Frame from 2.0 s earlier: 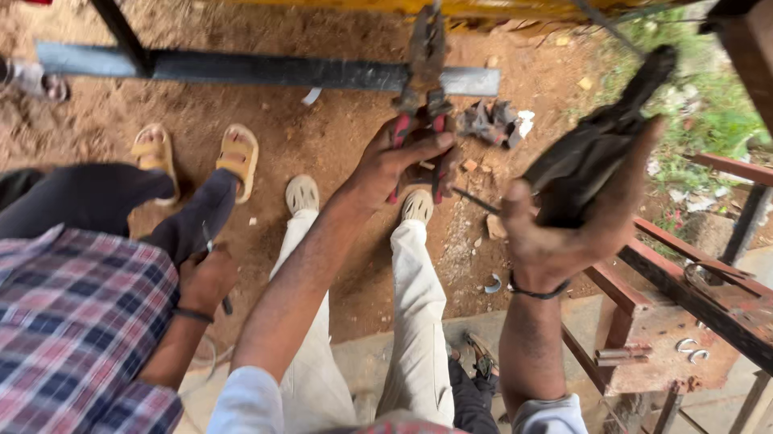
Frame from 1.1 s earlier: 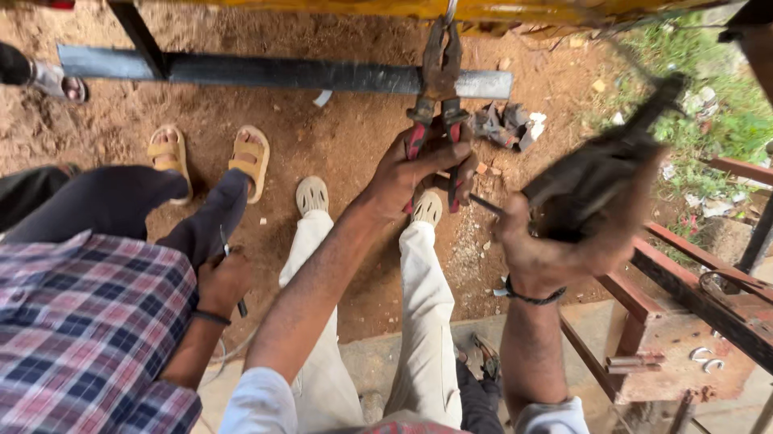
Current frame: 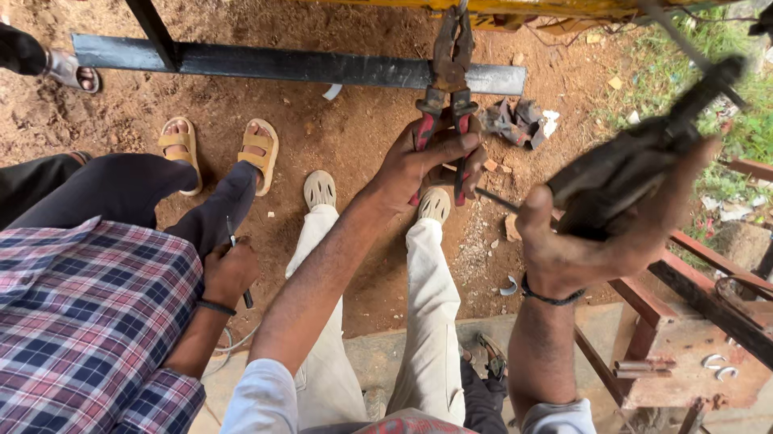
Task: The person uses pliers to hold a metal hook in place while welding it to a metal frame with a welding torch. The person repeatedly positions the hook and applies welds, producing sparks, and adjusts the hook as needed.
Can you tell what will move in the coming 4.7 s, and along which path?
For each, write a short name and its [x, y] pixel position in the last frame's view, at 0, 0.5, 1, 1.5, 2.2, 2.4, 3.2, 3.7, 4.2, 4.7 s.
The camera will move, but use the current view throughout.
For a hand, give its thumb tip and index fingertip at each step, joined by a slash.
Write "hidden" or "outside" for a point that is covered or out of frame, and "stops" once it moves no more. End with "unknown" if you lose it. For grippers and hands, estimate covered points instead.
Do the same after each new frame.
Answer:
black welding electrode holder: [634, 157] [621, 152] [637, 150] [627, 156] [648, 167] [653, 158] [641, 178] [648, 140] [661, 176] [692, 157]
right hand: [537, 192]/[692, 156] [528, 188]/[684, 153] [534, 189]/[691, 159] [543, 194]/[694, 150] [547, 199]/[711, 155] [539, 191]/[690, 147] [545, 190]/[707, 131] [556, 202]/[736, 165] [562, 193]/[744, 147] [625, 199]/[740, 140]

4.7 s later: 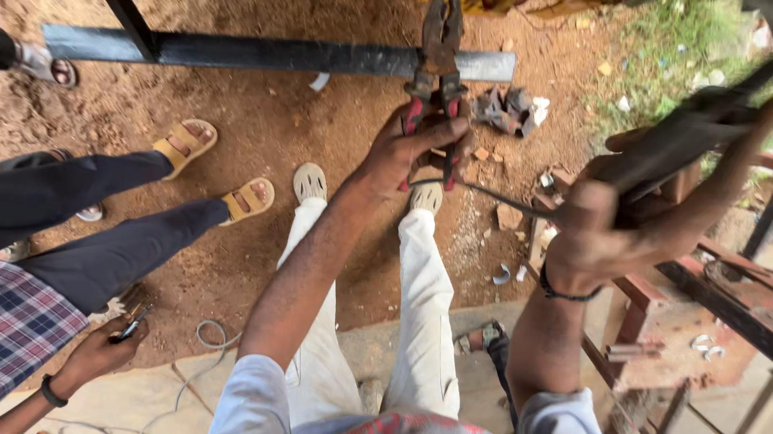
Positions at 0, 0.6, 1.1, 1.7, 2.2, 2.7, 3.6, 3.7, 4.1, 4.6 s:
red-handled pliers: [436, 82] [436, 79] [435, 81] [435, 83] [426, 80] [411, 97] [357, 267] stops
black welding electrode holder: [682, 139] [556, 56] [557, 60] [539, 53] [534, 57] [528, 59] [538, 45] [532, 65] [747, 198] outside
small metal hook: hidden hidden hidden hidden outside outside [358, 227] [357, 229] [362, 229] [362, 233]
left hand: [458, 128]/[465, 123] [457, 128]/[464, 122] [457, 129]/[463, 123] [459, 126]/[469, 113] [448, 123]/[453, 121] [432, 142]/[426, 139] [375, 269]/[373, 270] [373, 270]/[371, 273] stops
right hand: [615, 183]/[730, 120] [640, 67]/[523, 51] [642, 68]/[538, 43] [602, 80]/[515, 52] [577, 53]/[518, 36] [583, 68]/[549, 32] [616, 62]/[524, 44] [601, 85]/[526, 57] [693, 200]/outside [738, 213]/outside

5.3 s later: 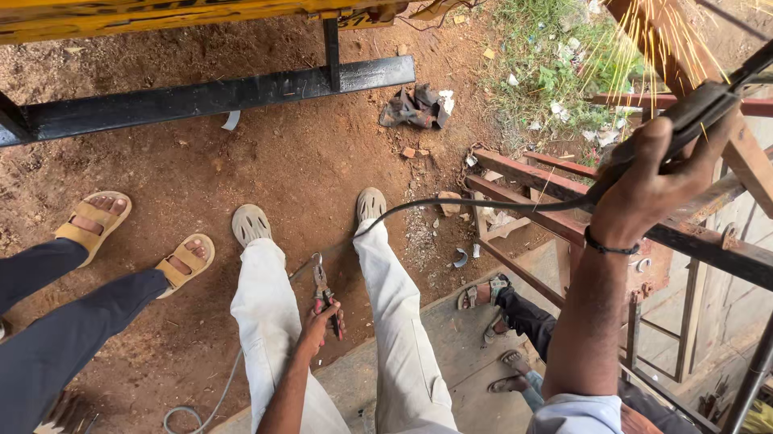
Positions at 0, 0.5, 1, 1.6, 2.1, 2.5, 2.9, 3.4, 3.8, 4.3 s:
black welding electrode holder: [679, 124] [583, 104] [548, 116] [543, 94] [587, 86] [623, 70] [540, 108] [519, 106] [509, 101] [406, 146]
right hand: [654, 126]/[732, 99] [535, 113]/[660, 88] [497, 123]/[599, 84] [499, 102]/[599, 74] [511, 103]/[636, 74] [548, 80]/[676, 63] [475, 130]/[596, 76] [436, 137]/[553, 60] [492, 119]/[563, 54] [363, 164]/[438, 103]

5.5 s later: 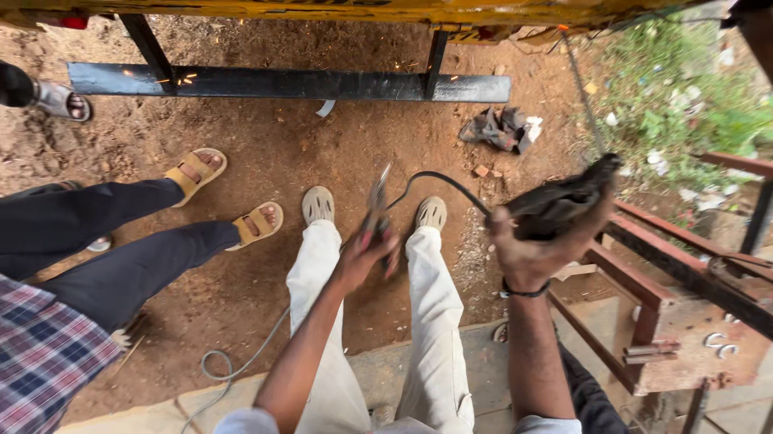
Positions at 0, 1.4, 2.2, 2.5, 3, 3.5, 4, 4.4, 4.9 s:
red-handled pliers: [376, 221] [460, 100] [452, 100] [453, 100] [454, 100] [454, 101] [453, 100] [455, 98] [459, 98]
black welding electrode holder: [562, 203] [576, 223] [551, 167] [555, 153] [578, 140] [562, 136] [556, 132] [562, 130] [571, 126]
small metal hook: [386, 171] hidden [462, 18] [466, 12] [469, 7] stops
left hand: [397, 239]/[390, 239] [483, 137]/[482, 145] [473, 139]/[472, 140] [473, 137]/[475, 135] [472, 137]/[477, 132] [474, 135]/[479, 127] [473, 134]/[474, 125] [472, 135]/[479, 129] [480, 133]/[484, 132]
right hand: [495, 212]/[616, 186] [517, 233]/[631, 205] [474, 197]/[610, 143] [479, 183]/[612, 120] [492, 163]/[650, 94] [495, 171]/[620, 101] [490, 171]/[610, 95] [491, 169]/[622, 94] [504, 171]/[623, 91]

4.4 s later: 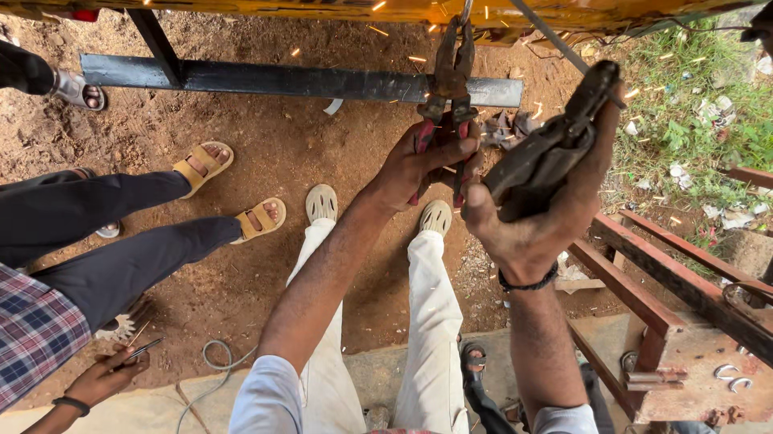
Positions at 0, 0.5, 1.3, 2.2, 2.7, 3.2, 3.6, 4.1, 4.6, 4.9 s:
black welding electrode holder: [552, 147] [563, 143] [570, 135] [620, 108] [590, 133] [594, 125] [600, 129] stops
right hand: [473, 186]/[622, 110] [486, 188]/[624, 106] [496, 188]/[633, 102] [589, 156]/[605, 98] [513, 186]/[644, 93] [523, 186]/[643, 96] [533, 179]/[653, 90] [530, 180]/[639, 91] [535, 186]/[639, 92] [538, 185]/[653, 87]

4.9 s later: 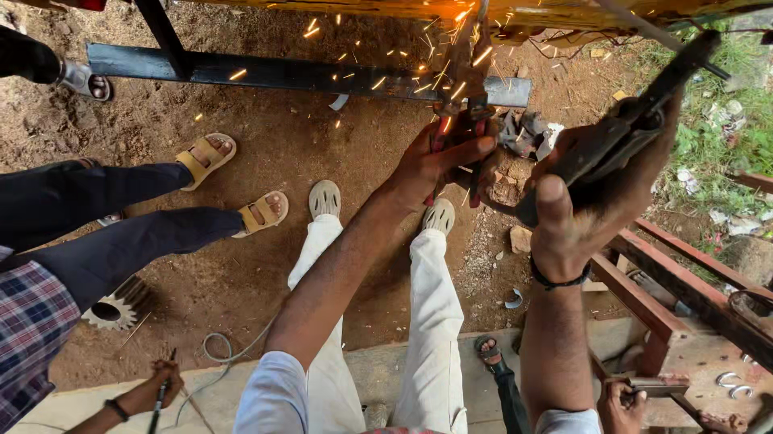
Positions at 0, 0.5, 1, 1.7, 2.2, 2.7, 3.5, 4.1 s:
red-handled pliers: [464, 105] [463, 105] [464, 106] [465, 106] [464, 106] [463, 105] [464, 105] [464, 124]
black welding electrode holder: [616, 130] [612, 124] [612, 134] [605, 127] [604, 129] [606, 127] [597, 122] [615, 187]
left hand: [486, 143]/[492, 136] [485, 144]/[496, 137] [487, 144]/[494, 138] [486, 145]/[496, 138] [484, 147]/[492, 141] [485, 145]/[493, 139] [484, 145]/[491, 141] [487, 150]/[494, 154]
right hand: [549, 187]/[669, 90] [539, 181]/[640, 99] [546, 185]/[662, 94] [548, 181]/[655, 90] [536, 185]/[650, 95] [538, 180]/[655, 92] [532, 179]/[642, 95] [566, 214]/[645, 159]

